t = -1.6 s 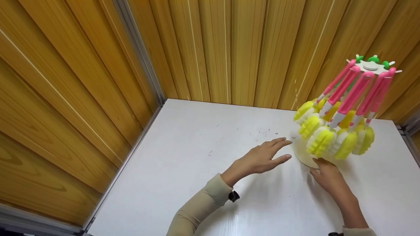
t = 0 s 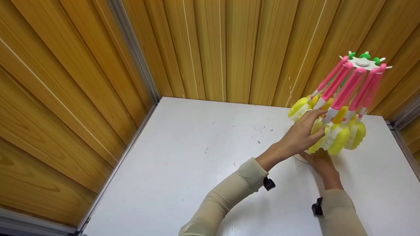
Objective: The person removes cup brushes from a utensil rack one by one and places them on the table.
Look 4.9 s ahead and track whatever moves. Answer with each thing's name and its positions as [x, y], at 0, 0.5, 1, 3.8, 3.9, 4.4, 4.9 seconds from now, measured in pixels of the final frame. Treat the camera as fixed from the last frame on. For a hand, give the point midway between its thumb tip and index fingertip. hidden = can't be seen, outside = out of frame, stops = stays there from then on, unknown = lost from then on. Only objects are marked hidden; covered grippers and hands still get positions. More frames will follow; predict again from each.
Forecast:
pink-handled yellow sponge cup brush: [333, 112] [333, 112] [332, 112] [325, 116] [325, 116] [328, 116] [316, 114]
left hand: [330, 122] [333, 117] [335, 115] [322, 130] [323, 129] [326, 128] [315, 126]

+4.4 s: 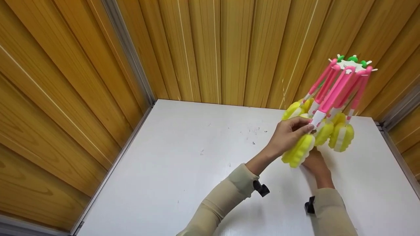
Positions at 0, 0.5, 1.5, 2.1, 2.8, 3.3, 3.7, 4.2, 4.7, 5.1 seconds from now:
pink-handled yellow sponge cup brush: [319, 117] [308, 115] [260, 119] [244, 121] [238, 129] [239, 132] [240, 133] [244, 136] stops
left hand: [317, 128] [307, 127] [263, 128] [246, 129] [242, 136] [242, 138] [244, 139] [248, 142] stops

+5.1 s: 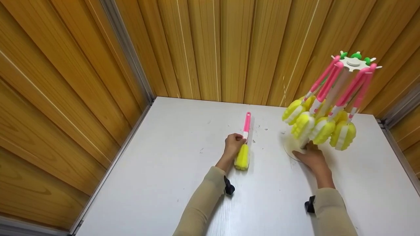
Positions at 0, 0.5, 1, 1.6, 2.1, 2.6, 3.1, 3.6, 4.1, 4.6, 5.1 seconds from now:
left hand: [248, 141] [248, 142] [248, 142] [248, 142] [248, 143] [247, 142] [257, 130] [301, 117] [324, 108] [320, 109] [318, 112]

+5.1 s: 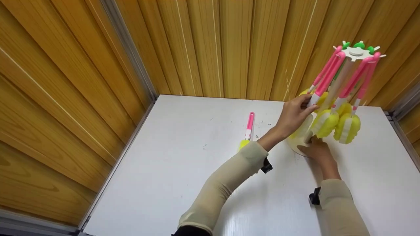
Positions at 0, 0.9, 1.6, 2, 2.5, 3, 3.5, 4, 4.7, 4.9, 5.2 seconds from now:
pink-handled yellow sponge cup brush: [315, 98] [310, 101] [308, 101] [310, 103] [309, 103] [307, 104] [301, 104] [289, 107] [279, 113] [275, 117] [270, 121]
left hand: [321, 105] [314, 108] [311, 111] [312, 111] [311, 111] [309, 113] [304, 112] [291, 115] [280, 119] [278, 122] [272, 126]

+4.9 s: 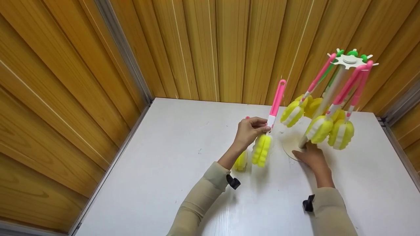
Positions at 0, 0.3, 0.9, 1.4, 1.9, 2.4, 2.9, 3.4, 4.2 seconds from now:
pink-handled yellow sponge cup brush: [270, 122] [265, 125] [259, 131] [258, 133] [262, 136] [266, 138] [262, 139] stops
left hand: [273, 127] [268, 131] [262, 136] [261, 138] [265, 141] [268, 143] [265, 142] stops

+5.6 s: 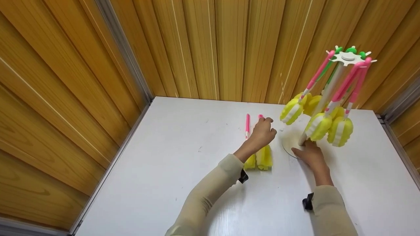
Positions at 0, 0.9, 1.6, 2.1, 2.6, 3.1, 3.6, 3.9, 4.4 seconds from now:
left hand: [277, 127] [301, 115] [309, 99] [311, 101] [309, 104] [306, 108] [307, 110] [305, 113] [304, 113]

